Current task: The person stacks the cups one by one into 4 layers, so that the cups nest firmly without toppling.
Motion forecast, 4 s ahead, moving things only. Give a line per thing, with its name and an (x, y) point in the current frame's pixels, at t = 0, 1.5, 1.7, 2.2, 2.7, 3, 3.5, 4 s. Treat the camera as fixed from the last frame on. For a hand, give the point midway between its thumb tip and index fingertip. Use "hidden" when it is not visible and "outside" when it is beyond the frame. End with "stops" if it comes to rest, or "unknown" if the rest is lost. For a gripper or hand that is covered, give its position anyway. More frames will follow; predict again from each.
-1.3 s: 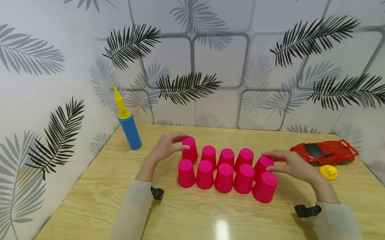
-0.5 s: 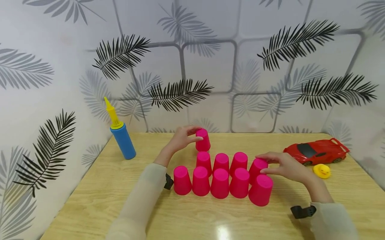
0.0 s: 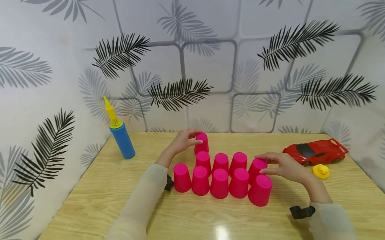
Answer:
pink plastic cup: (257, 169) (237, 142) (231, 141) (221, 143) (217, 143) stops
pink plastic cup: (182, 178) (182, 178) (182, 178) (182, 178) (182, 177) (182, 178) (182, 177) (177, 157)
left hand: (203, 136) (180, 162) (181, 165) (182, 167) (181, 167) (182, 167) (182, 167) (175, 148)
right hand: (254, 161) (240, 138) (234, 137) (224, 139) (218, 137) (215, 137) (228, 135) (257, 151)

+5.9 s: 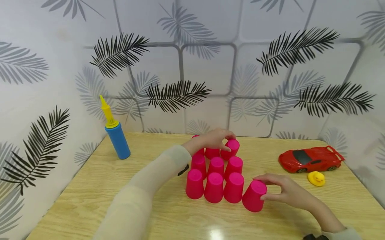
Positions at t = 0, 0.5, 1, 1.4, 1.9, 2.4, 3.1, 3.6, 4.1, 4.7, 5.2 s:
pink plastic cup: (195, 184) (195, 184) (195, 184) (195, 184) (195, 184) (195, 184) (194, 184) (193, 185) (180, 167) (195, 131) (203, 128)
pink plastic cup: (254, 196) (254, 196) (255, 196) (266, 182) (264, 154) (250, 150) (244, 151) stops
left hand: (231, 143) (228, 141) (227, 138) (211, 120) (189, 136) (191, 164) (194, 173) (193, 175) (180, 157) (191, 126) (201, 123)
right hand: (253, 184) (253, 184) (254, 183) (266, 171) (267, 150) (251, 145) (242, 144) (247, 143) (253, 155) (241, 173) (235, 178)

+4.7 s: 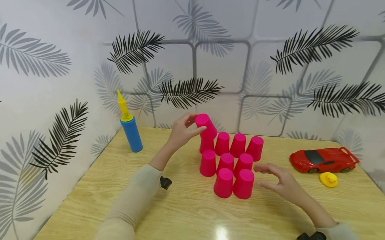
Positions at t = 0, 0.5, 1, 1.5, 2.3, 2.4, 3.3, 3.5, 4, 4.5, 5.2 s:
pink plastic cup: (206, 127) (214, 125) stops
pink plastic cup: (244, 184) (244, 184) (243, 184) (244, 184) (264, 178) (271, 172) (263, 129) (259, 129) (254, 129) stops
left hand: (203, 122) (213, 119) (215, 120) (216, 119) (201, 131) (202, 136) (208, 152) stops
right hand: (252, 170) (245, 175) (245, 175) (243, 174) (263, 168) (270, 164) (264, 127) (260, 125) (253, 124) (252, 124) (266, 134)

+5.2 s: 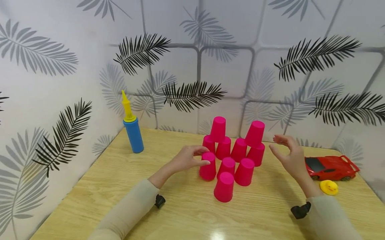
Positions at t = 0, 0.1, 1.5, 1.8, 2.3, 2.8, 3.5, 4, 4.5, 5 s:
pink plastic cup: (208, 166) (207, 163) (237, 127) (238, 130) stops
pink plastic cup: (244, 172) (244, 172) (244, 172) (244, 172) (244, 172) (245, 173) (248, 174) (273, 165) (289, 133) (268, 112)
left hand: (209, 154) (208, 153) (238, 123) (240, 126) (240, 126) (238, 123) (230, 117) (219, 136) (222, 164) (223, 173)
right hand: (267, 139) (267, 142) (244, 163) (244, 163) (244, 163) (244, 163) (247, 164) (274, 155) (293, 130) (272, 109)

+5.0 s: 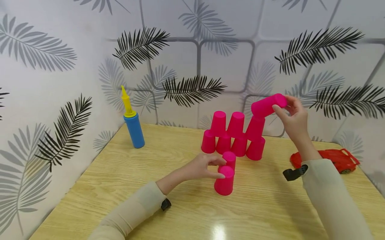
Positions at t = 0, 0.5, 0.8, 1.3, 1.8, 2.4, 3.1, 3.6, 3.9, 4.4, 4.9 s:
pink plastic cup: (268, 106) (257, 105) (253, 105) stops
pink plastic cup: (224, 181) (224, 181) (224, 181) (225, 181) (225, 182) (206, 165) (216, 106) (227, 100) (229, 103) stops
left hand: (224, 167) (225, 170) (226, 170) (226, 171) (225, 171) (207, 154) (212, 102) (225, 95) (228, 97) stops
right hand: (272, 103) (257, 101) (253, 99) (250, 99) (255, 99) (268, 122) (234, 151) (227, 157) stops

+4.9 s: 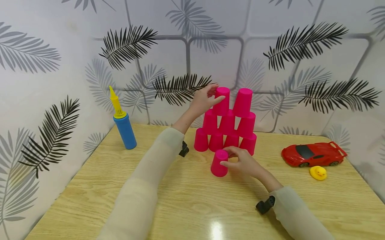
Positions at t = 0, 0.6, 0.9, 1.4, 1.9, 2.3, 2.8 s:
pink plastic cup: (220, 163) (237, 163) (256, 156) (279, 115) (255, 77) (240, 74) (236, 77)
left hand: (220, 94) (204, 108) (200, 121) (202, 132) stops
right hand: (220, 155) (238, 154) (256, 148) (282, 112) (260, 75) (244, 71) (239, 72)

